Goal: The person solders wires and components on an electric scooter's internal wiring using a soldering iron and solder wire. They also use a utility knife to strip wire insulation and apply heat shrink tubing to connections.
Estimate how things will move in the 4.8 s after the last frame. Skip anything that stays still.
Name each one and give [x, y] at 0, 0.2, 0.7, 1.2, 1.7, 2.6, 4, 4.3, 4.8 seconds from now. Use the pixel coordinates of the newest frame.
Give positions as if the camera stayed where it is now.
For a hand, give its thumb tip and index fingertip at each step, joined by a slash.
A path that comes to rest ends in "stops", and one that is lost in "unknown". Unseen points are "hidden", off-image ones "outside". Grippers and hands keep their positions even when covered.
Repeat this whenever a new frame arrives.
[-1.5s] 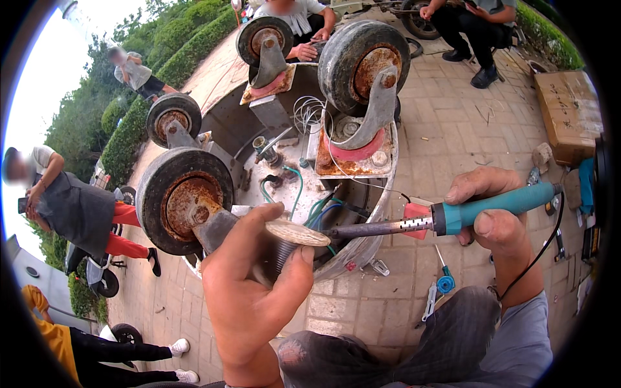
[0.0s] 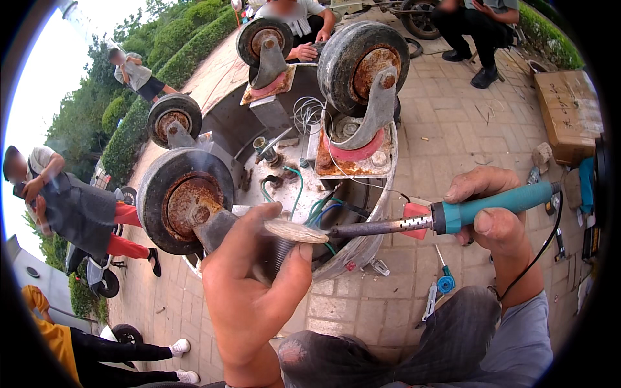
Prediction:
teal-handled soldering iron: [447, 217] [447, 217] [448, 219] [448, 218] [447, 217] [446, 217] [458, 219] [457, 229] [454, 222]
white spool of solder wire: [288, 248] [287, 248] [289, 248] [289, 249] [291, 247] [288, 248] [273, 249] stops
left hand: [302, 246]/[276, 213] [300, 247]/[273, 212] [302, 247]/[275, 214] [300, 251]/[275, 215] [301, 249]/[278, 215] [301, 247]/[273, 211] [284, 253]/[250, 209] [286, 255]/[251, 211] [288, 256]/[254, 212]
right hand: [486, 221]/[446, 193] [485, 220]/[445, 193] [486, 223]/[446, 196] [486, 221]/[446, 194] [486, 221]/[445, 194] [486, 220]/[445, 193] [495, 235]/[463, 197] [487, 250]/[463, 206] [485, 243]/[459, 200]

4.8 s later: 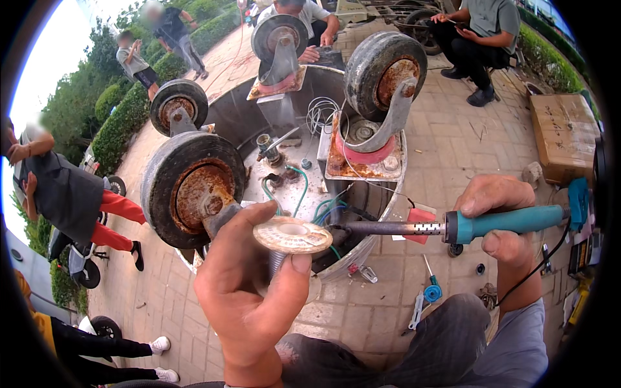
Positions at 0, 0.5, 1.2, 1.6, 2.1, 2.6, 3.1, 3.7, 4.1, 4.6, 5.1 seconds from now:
teal-handled soldering iron: [460, 227] [454, 226] [465, 227] [457, 228] [462, 221] [452, 221] stops
white spool of solder wire: [287, 250] [292, 250] [290, 248] [288, 250] [294, 248] [302, 240] [305, 234] [308, 232] [307, 231] [308, 232] [299, 237]
left hand: [302, 256]/[266, 208] [310, 254]/[274, 209] [301, 255]/[265, 209] [301, 257]/[264, 209] [308, 253]/[276, 211] [318, 241]/[290, 208] [320, 236]/[295, 204] [322, 234]/[299, 203] [323, 231]/[298, 202] [321, 232]/[300, 203] [311, 239]/[279, 198]
right hand: [488, 246]/[464, 208] [485, 244]/[463, 210] [493, 242]/[467, 205] [485, 245]/[461, 209] [490, 237]/[465, 202] [487, 230]/[458, 200] [485, 230]/[456, 202] [486, 225]/[454, 198] [486, 225]/[453, 197] stops

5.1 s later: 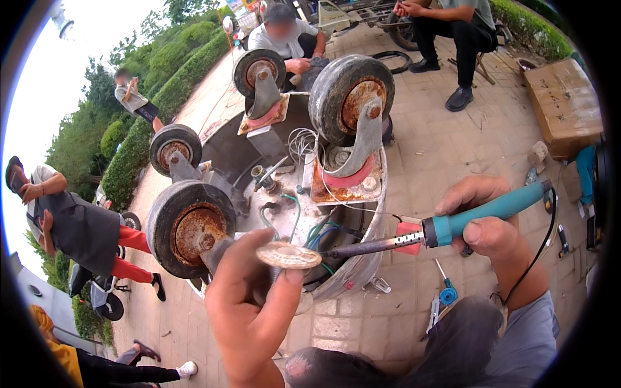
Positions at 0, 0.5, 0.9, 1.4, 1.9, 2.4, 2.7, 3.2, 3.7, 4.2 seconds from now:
teal-handled soldering iron: [439, 231] [486, 211] [494, 215] [529, 221] [525, 251] [498, 329] [504, 313] stops
white spool of solder wire: [286, 267] [262, 276] [268, 299] [408, 326] [410, 291] [405, 297] stops
left hand: [295, 269]/[264, 234] [249, 282]/[223, 229] [259, 316]/[223, 242] [407, 337]/[416, 303] [407, 299]/[410, 281] [413, 287]/[413, 281] [418, 302]/[411, 298] [401, 314]/[405, 305] [392, 289]/[400, 289] [387, 291]/[404, 286]
right hand: [472, 233]/[442, 209] [522, 213]/[487, 188] [528, 217]/[494, 192] [558, 219]/[532, 195] [524, 267]/[522, 254] [491, 342]/[494, 336] [498, 326]/[500, 320] [499, 324]/[504, 317] [447, 334]/[444, 326] [440, 321]/[438, 316]

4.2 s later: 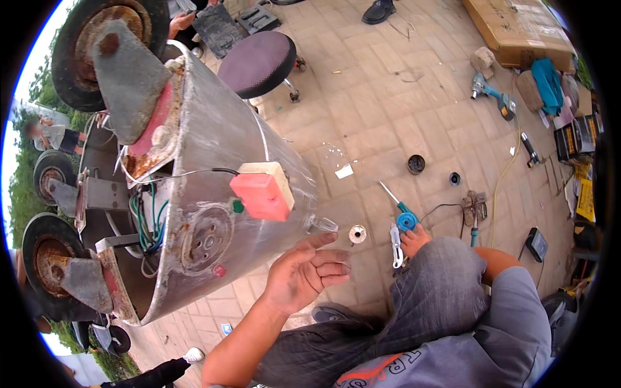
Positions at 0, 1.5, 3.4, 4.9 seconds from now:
yellow and black pliers: [404, 260] [334, 271] [134, 252] [134, 224]
green and blue wire bundle: [147, 221] [139, 202] [152, 221] [149, 212]
left hand: [309, 250]/[332, 237] [158, 224]/[151, 224] [147, 234]/[149, 241] [152, 230]/[151, 232]
right hand: [406, 250]/[403, 245] [392, 262]/[368, 256] [282, 236]/[264, 202] [258, 220]/[274, 174]

